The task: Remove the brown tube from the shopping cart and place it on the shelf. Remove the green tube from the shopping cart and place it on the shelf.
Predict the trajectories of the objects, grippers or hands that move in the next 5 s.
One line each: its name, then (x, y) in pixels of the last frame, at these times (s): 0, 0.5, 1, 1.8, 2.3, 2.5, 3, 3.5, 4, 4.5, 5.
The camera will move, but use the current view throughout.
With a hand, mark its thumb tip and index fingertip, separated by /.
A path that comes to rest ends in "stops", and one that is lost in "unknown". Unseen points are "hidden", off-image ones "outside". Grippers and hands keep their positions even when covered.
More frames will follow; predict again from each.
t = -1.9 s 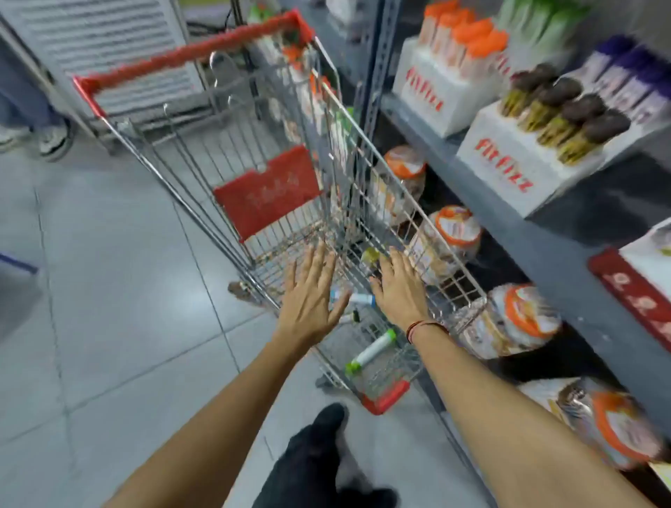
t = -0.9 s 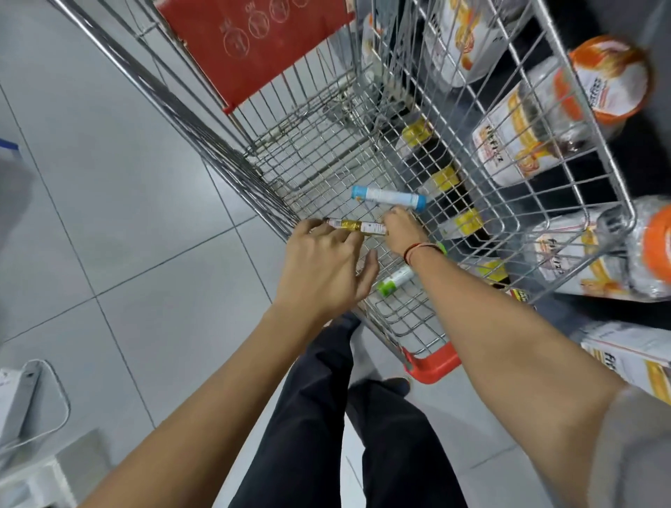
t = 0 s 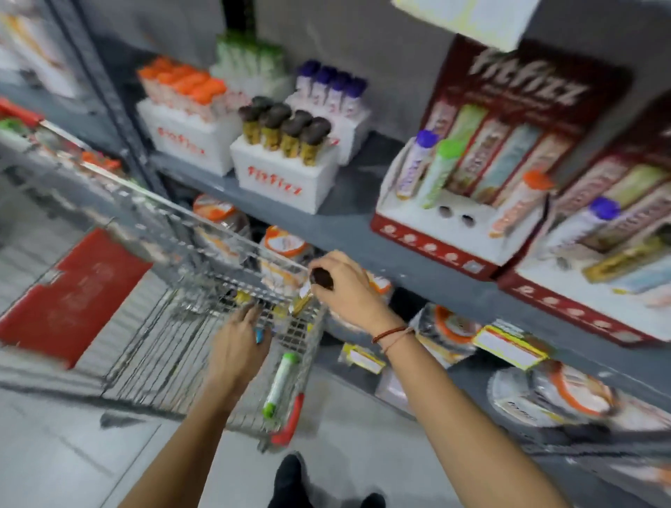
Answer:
brown tube with dark cap: (308, 291) (498, 269) (561, 274) (487, 185) (476, 182) (469, 180) (453, 188) stops
left hand: (267, 326)/(259, 309) (417, 278)/(412, 262) (427, 294)/(421, 276) (410, 285)/(418, 262) (410, 287)/(419, 262) (406, 286)/(414, 261) (405, 287)/(413, 261) (385, 269)/(390, 248) (235, 341)/(231, 322) (218, 384)/(215, 383) (218, 387)/(218, 388)
right hand: (315, 285)/(311, 269) (501, 242)/(495, 219) (570, 234)/(568, 206) (507, 169)/(500, 146) (480, 143)/(513, 159) (482, 142)/(510, 158) (454, 162)/(477, 167) (453, 163)/(468, 152) (263, 315)/(269, 316) (268, 361)/(280, 353) (270, 358)/(283, 348)

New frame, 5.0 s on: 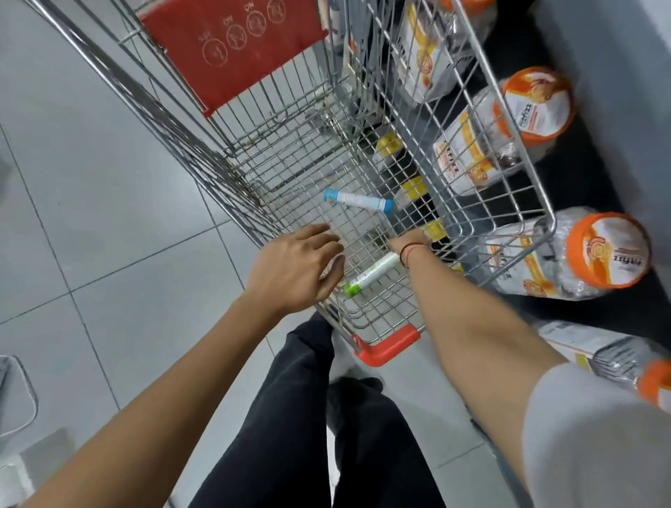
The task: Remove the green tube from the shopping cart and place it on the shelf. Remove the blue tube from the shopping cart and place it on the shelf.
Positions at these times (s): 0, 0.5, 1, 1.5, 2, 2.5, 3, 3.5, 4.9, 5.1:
green tube with green cap: (374, 272) (448, 241) outside hidden hidden hidden hidden hidden hidden hidden
left hand: (340, 257)/(336, 254) (346, 258)/(345, 249) outside outside outside outside outside outside (344, 221)/(346, 199) (316, 240)/(317, 222)
right hand: (390, 242)/(407, 239) (463, 214)/(474, 223) outside unknown

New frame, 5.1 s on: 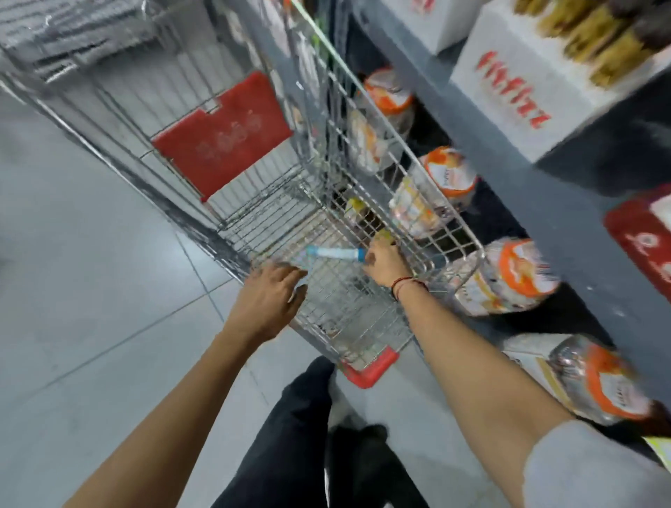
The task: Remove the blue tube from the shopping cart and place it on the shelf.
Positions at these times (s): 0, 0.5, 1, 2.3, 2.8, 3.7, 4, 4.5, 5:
blue tube with blue cap: (337, 253) (334, 253) (340, 245) outside outside outside outside outside outside
left hand: (305, 286)/(304, 272) (308, 285)/(303, 283) (309, 284)/(303, 288) (650, 364)/outside (645, 368)/outside (640, 366)/outside (639, 365)/outside (640, 363)/outside (646, 366)/outside
right hand: (369, 265)/(369, 262) (357, 265)/(358, 248) (354, 250)/(362, 249) outside outside outside outside outside outside

